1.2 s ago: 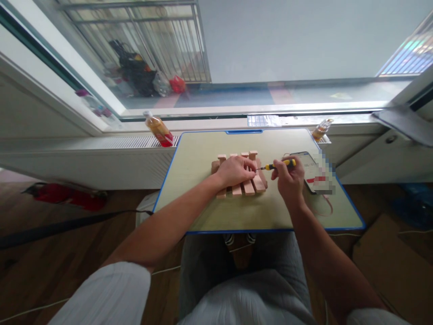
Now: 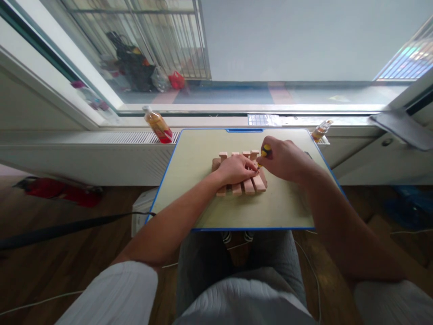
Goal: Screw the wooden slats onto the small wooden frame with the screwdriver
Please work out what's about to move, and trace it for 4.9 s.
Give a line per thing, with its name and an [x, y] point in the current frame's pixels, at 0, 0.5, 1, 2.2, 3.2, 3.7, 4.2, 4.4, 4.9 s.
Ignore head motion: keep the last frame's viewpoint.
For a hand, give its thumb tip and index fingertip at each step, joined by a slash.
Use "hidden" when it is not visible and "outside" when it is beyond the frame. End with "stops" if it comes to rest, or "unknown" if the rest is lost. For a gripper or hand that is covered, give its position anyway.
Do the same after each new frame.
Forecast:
left hand: [257, 174]/[258, 174] [256, 174]/[255, 173] [259, 174]/[258, 170] [258, 171]/[258, 174] [261, 171]/[259, 166] [263, 165]/[266, 163] unknown
right hand: [261, 158]/[262, 154] [256, 159]/[258, 157] [255, 157]/[262, 157] [252, 153]/[269, 156] [254, 152]/[271, 154] [260, 152]/[257, 146] [254, 157]/[267, 153] [263, 154]/[259, 147] [255, 157]/[263, 149]

